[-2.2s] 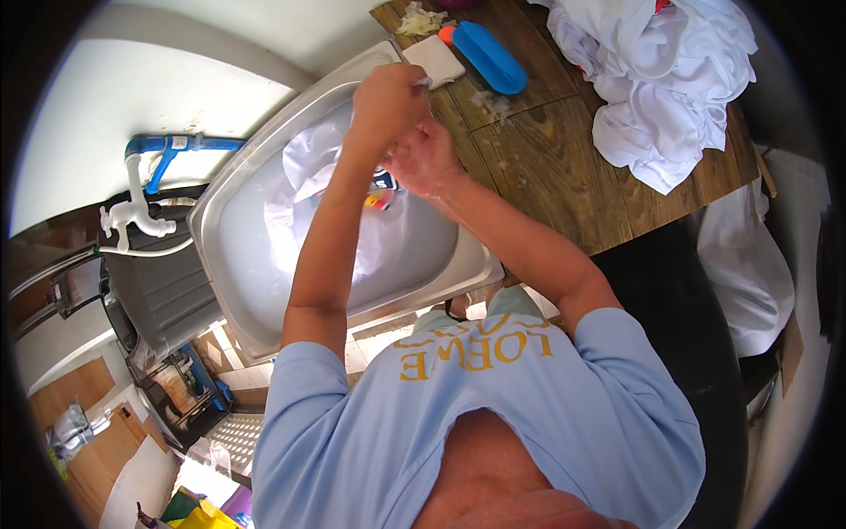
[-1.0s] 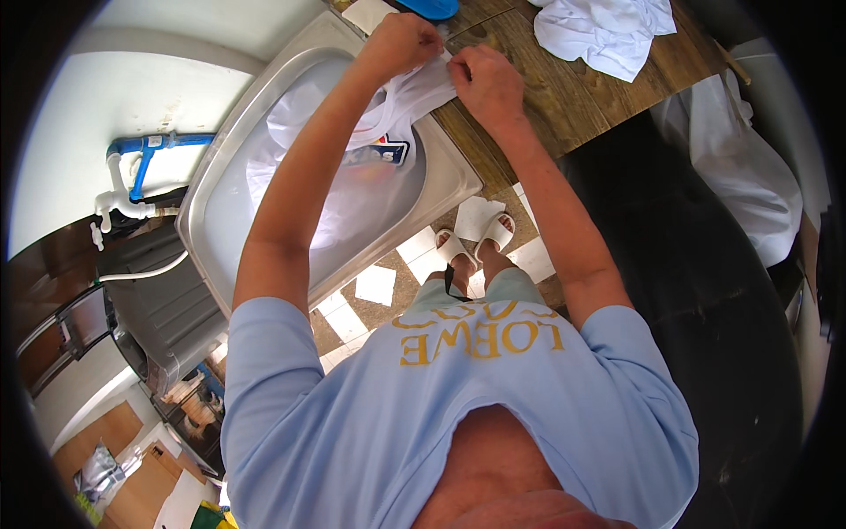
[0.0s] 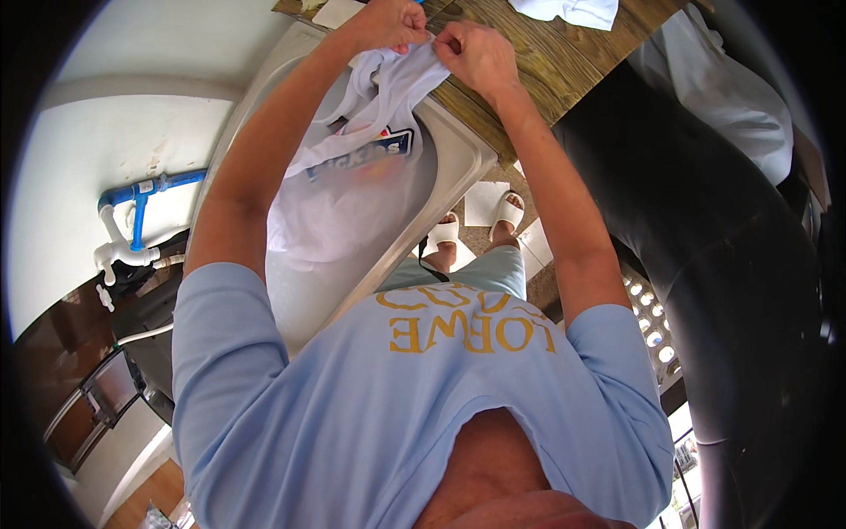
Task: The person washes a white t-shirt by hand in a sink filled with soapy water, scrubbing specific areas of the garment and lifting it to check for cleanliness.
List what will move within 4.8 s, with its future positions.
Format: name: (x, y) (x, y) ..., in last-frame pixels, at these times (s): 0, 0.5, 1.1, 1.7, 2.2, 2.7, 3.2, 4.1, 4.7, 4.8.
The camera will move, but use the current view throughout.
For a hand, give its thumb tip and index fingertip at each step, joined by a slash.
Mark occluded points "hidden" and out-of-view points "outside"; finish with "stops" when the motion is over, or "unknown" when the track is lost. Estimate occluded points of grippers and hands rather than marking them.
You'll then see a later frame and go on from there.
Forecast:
white Dickies logo t-shirt: (354, 159) (357, 156) (359, 150) (349, 159) (351, 152) (333, 156) (335, 158) (335, 145) stops
left hand: (429, 34)/(418, 36) (428, 34)/(422, 33) (411, 44)/(415, 39) (407, 42)/(403, 48) (407, 40)/(403, 47) (407, 52)/(401, 58) (404, 50)/(401, 59) (408, 55)/(404, 59) stops
right hand: (442, 45)/(447, 43) (444, 46)/(446, 44) (442, 45)/(427, 34) (430, 48)/(415, 36) (436, 46)/(434, 36) (424, 48)/(418, 37) (424, 56)/(418, 43) stops

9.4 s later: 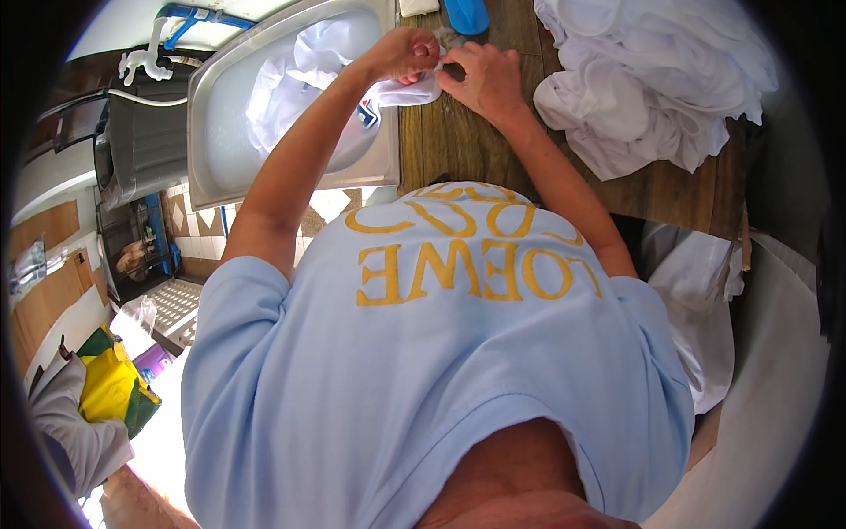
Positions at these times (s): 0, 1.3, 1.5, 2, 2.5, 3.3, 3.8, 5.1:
white Dickies logo t-shirt: (324, 86) (319, 92) (304, 100) (286, 118) (336, 96) (315, 105) (325, 104) (307, 105)
left hand: (434, 64)/(434, 61) (410, 38)/(409, 31) (374, 40)/(376, 36) (292, 69)/(294, 63) (341, 87)/(340, 78) (314, 78)/(318, 72) (326, 73)/(326, 69) (327, 40)/(328, 55)
right hand: (443, 75)/(448, 63) (441, 75)/(444, 62) (406, 71)/(401, 68) (340, 73)/(336, 74) (367, 77)/(375, 73) (341, 56)/(354, 59) (346, 65)/(355, 64) (338, 37)/(327, 48)

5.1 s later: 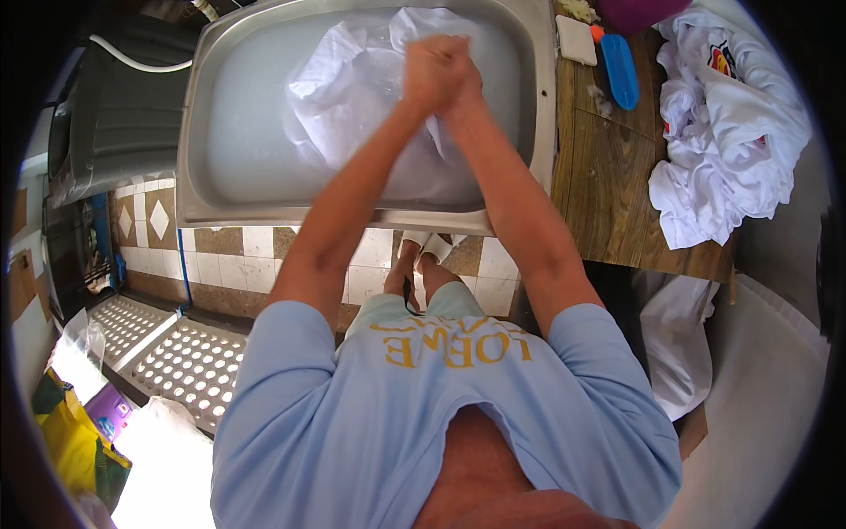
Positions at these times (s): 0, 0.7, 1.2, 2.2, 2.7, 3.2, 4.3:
white Dickies logo t-shirt: (386, 106) (410, 102) (395, 106) (422, 93) (417, 88) outside (369, 95)
left hand: (446, 36)/(439, 54) (404, 41)/(407, 41) (412, 75)/(391, 57) (358, 48)/(349, 32) outside unknown
right hand: (455, 38)/(432, 45) (466, 34)/(460, 35) (443, 44)/(444, 48) outside outside unknown

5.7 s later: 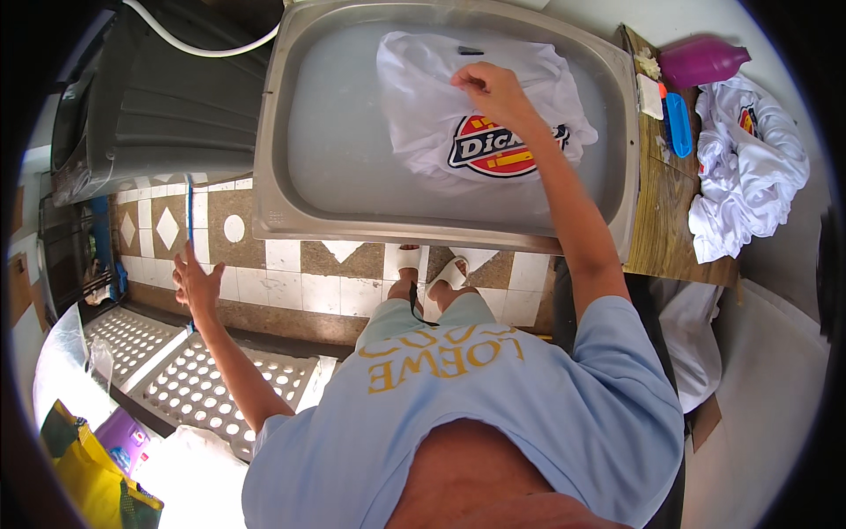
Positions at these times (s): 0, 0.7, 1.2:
left hand: (213, 263)/(186, 239) (476, 111)/(478, 103) (467, 111)/(467, 103)
right hand: (466, 88)/(457, 81) (488, 112)/(486, 98) (482, 116)/(479, 86)

